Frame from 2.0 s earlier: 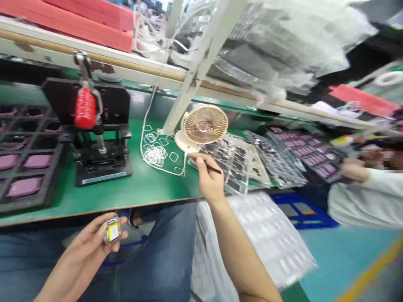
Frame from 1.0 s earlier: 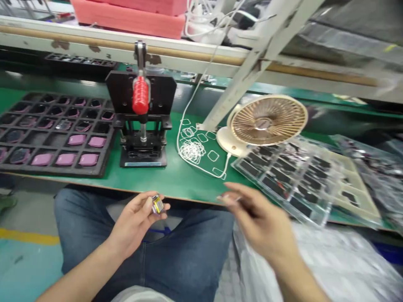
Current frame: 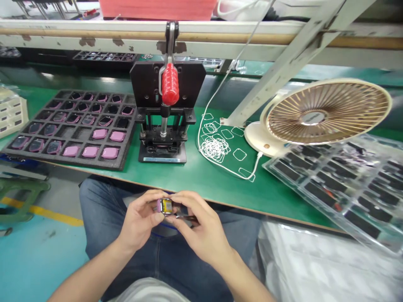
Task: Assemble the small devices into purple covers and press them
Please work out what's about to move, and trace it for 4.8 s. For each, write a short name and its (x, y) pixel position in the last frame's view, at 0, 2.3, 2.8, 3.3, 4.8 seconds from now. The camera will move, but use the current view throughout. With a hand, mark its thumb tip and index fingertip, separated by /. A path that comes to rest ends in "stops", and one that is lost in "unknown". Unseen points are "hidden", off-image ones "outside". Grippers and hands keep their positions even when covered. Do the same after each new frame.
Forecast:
black tweezers: (186, 218) (206, 226) (200, 267) (197, 272) (190, 207)
small device with yellow battery: (165, 206) (176, 245) (172, 224) (174, 223) (170, 219)
purple back cover: hidden (186, 233) (177, 223) (178, 223) (170, 218)
left hand: (165, 214)/(161, 196) (173, 240)/(182, 228) (173, 237)/(175, 210) (174, 238)/(177, 209) (161, 213)/(175, 209)
right hand: (170, 215)/(171, 201) (199, 231)/(194, 232) (186, 237)/(179, 231) (190, 238)/(179, 230) (174, 207)/(179, 224)

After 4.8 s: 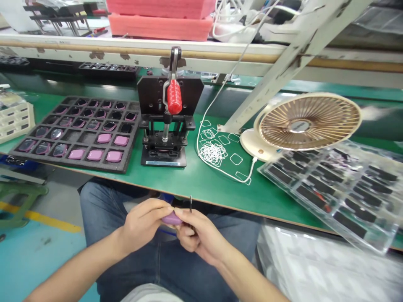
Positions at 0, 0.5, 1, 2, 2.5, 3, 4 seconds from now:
black tweezers: (191, 208) (214, 114) (201, 152) (203, 190) (199, 121) outside hidden
small device with yellow battery: (172, 219) (165, 167) (152, 170) (166, 147) hidden hidden hidden
purple back cover: (172, 218) (165, 167) (152, 170) (166, 147) hidden hidden hidden
press lever with red handle: (174, 96) (174, 96) (174, 96) (174, 96) (174, 96) outside (172, 97)
assembled purple device: hidden hidden (148, 148) (190, 173) (85, 133) (87, 138) (87, 138)
left hand: (163, 214)/(177, 209) (165, 170)/(168, 168) (151, 171)/(155, 164) (159, 155)/(170, 147) (171, 164)/(170, 146) (168, 159)/(168, 146) (70, 151)/(65, 148)
right hand: (176, 208)/(180, 225) (181, 118)/(181, 92) (177, 120)/(172, 121) (189, 180)/(189, 166) (81, 139)/(86, 133) outside unknown

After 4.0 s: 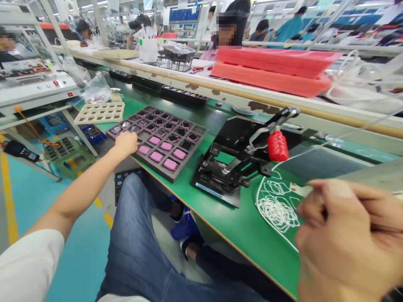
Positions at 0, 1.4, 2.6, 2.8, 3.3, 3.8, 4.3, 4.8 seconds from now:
black tweezers: hidden (246, 299) outside outside outside outside (247, 262) (283, 272)
small device with yellow battery: hidden (193, 231) (177, 231) (181, 239) (185, 256) (224, 275) (216, 253) (210, 249)
left hand: (138, 145)/(135, 142) (218, 235)/(214, 228) (199, 229)/(197, 220) (209, 239)/(207, 232) (215, 260)/(213, 251) (250, 275)/(256, 271) (237, 250)/(243, 245) (227, 244)/(233, 235)

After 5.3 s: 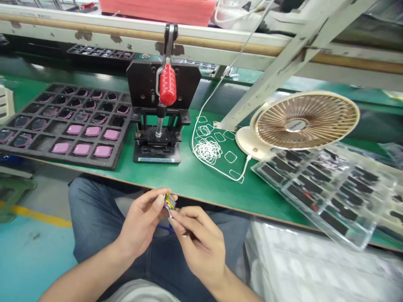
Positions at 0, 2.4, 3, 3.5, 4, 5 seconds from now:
black tweezers: (187, 233) hidden (222, 245) (214, 267) (201, 267) (185, 263)
small device with yellow battery: (169, 201) hidden (198, 242) (175, 226) (175, 228) (173, 230)
purple back cover: hidden hidden (199, 228) (185, 232) (180, 229) (173, 230)
right hand: (177, 221)/(170, 215) outside (206, 231)/(199, 234) (187, 241)/(188, 235) (184, 242)/(181, 233) (176, 237)/(174, 238)

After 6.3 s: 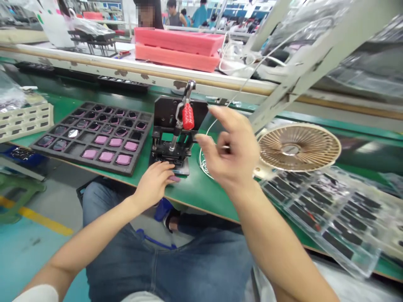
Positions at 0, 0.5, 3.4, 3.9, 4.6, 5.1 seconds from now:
black tweezers: (224, 147) (214, 147) hidden hidden (183, 222) (184, 224)
small device with yellow battery: (174, 179) (160, 180) hidden hidden hidden hidden
purple back cover: (174, 179) (160, 180) hidden hidden hidden hidden
small device with yellow battery: (73, 133) (73, 133) hidden (57, 123) (154, 201) (155, 203)
left hand: (170, 180)/(175, 179) (157, 180)/(163, 177) (85, 132)/(80, 130) (60, 120)/(64, 116) (161, 199)/(165, 193) (163, 201)/(168, 195)
right hand: (198, 140)/(198, 125) (198, 125)/(191, 121) unknown

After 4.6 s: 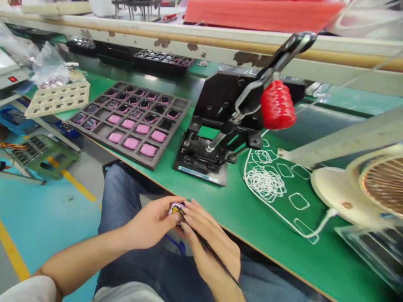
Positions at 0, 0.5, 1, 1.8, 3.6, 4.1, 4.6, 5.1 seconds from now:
black tweezers: (213, 253) (214, 256) (213, 259) (212, 264) hidden (317, 294) (233, 253) (224, 249)
small device with yellow battery: (176, 210) (177, 212) (176, 215) (177, 215) hidden (215, 241) (199, 224) (194, 227)
right hand: (187, 226)/(183, 220) (187, 229)/(182, 222) (186, 228)/(183, 224) (187, 231)/(183, 226) outside (282, 270)/(260, 253) (209, 243)/(199, 243) (206, 241)/(198, 245)

